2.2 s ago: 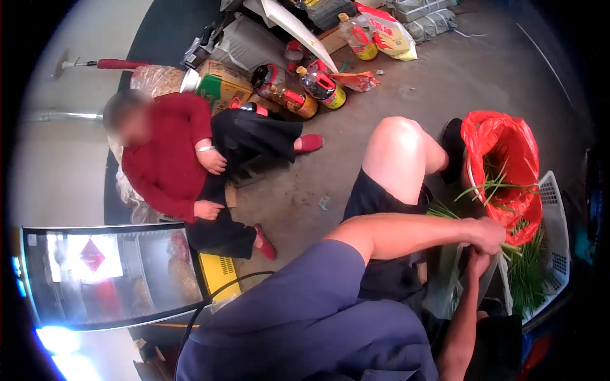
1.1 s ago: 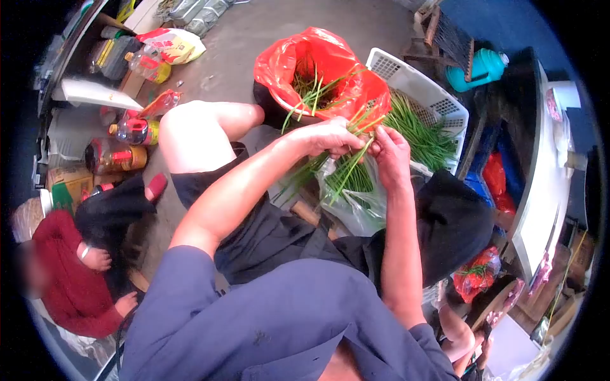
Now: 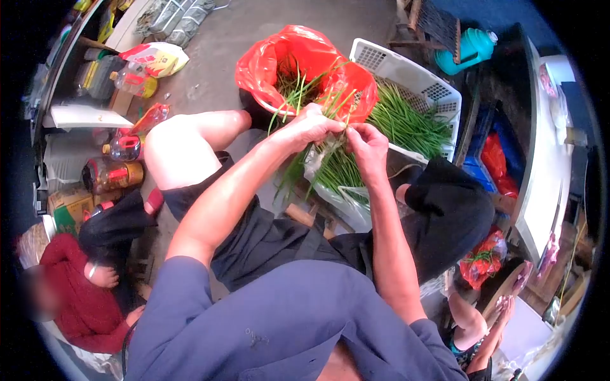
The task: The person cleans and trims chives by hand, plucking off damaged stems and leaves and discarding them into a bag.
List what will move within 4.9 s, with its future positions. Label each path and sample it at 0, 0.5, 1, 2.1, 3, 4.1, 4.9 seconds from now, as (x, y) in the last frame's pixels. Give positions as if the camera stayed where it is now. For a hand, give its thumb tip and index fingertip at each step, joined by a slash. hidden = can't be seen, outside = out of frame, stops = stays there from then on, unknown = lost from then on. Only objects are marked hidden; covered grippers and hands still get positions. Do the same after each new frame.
left hand: (344, 125)/(341, 126) (343, 129)/(341, 132) (325, 109)/(324, 111) (339, 120)/(342, 127) (333, 109)/(338, 113) (331, 103)/(326, 104) (338, 112)/(334, 110)
right hand: (349, 130)/(347, 129) (367, 121)/(365, 123) (353, 68)/(351, 67) (345, 111)/(340, 119) (335, 88)/(335, 86) (333, 129)/(332, 132) (340, 118)/(333, 126)

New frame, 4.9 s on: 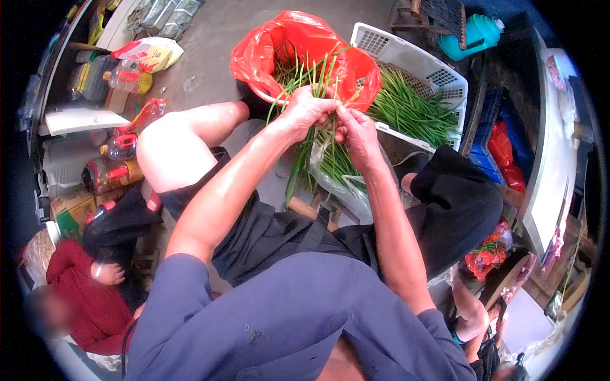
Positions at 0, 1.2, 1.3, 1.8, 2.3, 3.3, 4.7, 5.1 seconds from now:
bunch of green chives: (311, 124) (182, 78) (185, 76) (211, 80) (232, 61) (306, 144) (319, 152) (318, 150)
single chive stalk: hidden hidden hidden hidden hidden (348, 152) (336, 157) (334, 161)
left hand: (339, 101)/(335, 99) (173, 32)/(189, 28) (175, 32)/(194, 26) (203, 27)/(221, 25) (224, 16)/(227, 37) (350, 131)/(349, 136) (352, 141)/(354, 150) (356, 143)/(352, 148)
right hand: (341, 107)/(334, 116) (357, 50)/(356, 45) (338, 64)/(339, 56) (339, 151)/(341, 156) (329, 132)/(333, 130) (364, 123)/(359, 118) (384, 115)/(368, 120) (368, 114)/(362, 132)

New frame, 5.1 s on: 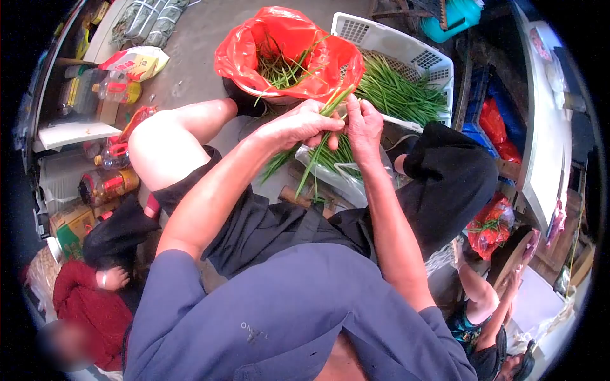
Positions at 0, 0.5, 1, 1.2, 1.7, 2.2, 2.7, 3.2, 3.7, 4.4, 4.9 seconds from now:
bunch of green chives: (305, 135) (303, 132) (288, 91) (279, 83) (279, 82) (285, 95) (295, 118) (309, 134) (308, 128) (288, 116) (294, 119)
single chive stalk: hidden hidden hidden hidden hidden hidden (354, 142) (348, 127) (337, 122) (311, 109) (315, 114)
left hand: (342, 124)/(339, 130) (336, 119)/(334, 128) (309, 68)/(315, 77) (303, 57)/(300, 66) (305, 56)/(298, 70) (314, 60)/(304, 72) (332, 102)/(329, 107) (346, 125)/(347, 125) (340, 115)/(337, 116) (316, 98)/(319, 104) (319, 92)/(325, 98)
right hand: (351, 96)/(347, 115) (367, 93)/(356, 112) (335, 133)/(335, 136) (322, 135)/(322, 134) (307, 135)/(309, 134) (330, 130)/(334, 129) (364, 108)/(362, 109) (365, 99)/(355, 99) (346, 108)/(343, 109) (332, 38)/(328, 39) (339, 74)/(328, 78)

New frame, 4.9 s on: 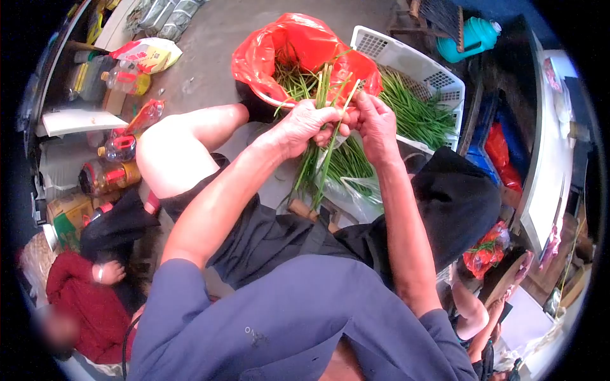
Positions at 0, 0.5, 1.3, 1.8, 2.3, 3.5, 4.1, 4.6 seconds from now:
bunch of green chives: (315, 136) (318, 137) (321, 144) (303, 104) (304, 102) (293, 92) (312, 132) (326, 145)
single chive stalk: hidden hidden hidden hidden hidden hidden (363, 154) (351, 145)
left hand: (342, 112)/(346, 119) (349, 119)/(347, 121) (352, 124)/(353, 132) (322, 81)/(335, 92) (322, 67)/(333, 77) (313, 61)/(316, 67) (349, 120)/(350, 119) (359, 137)/(361, 134)
right hand: (363, 95)/(350, 98) (354, 105)/(348, 113) (366, 101)/(359, 106) (342, 92)/(342, 95) (354, 141)/(352, 145) (328, 154)/(333, 151) (386, 119)/(376, 122) (385, 115)/(373, 116)

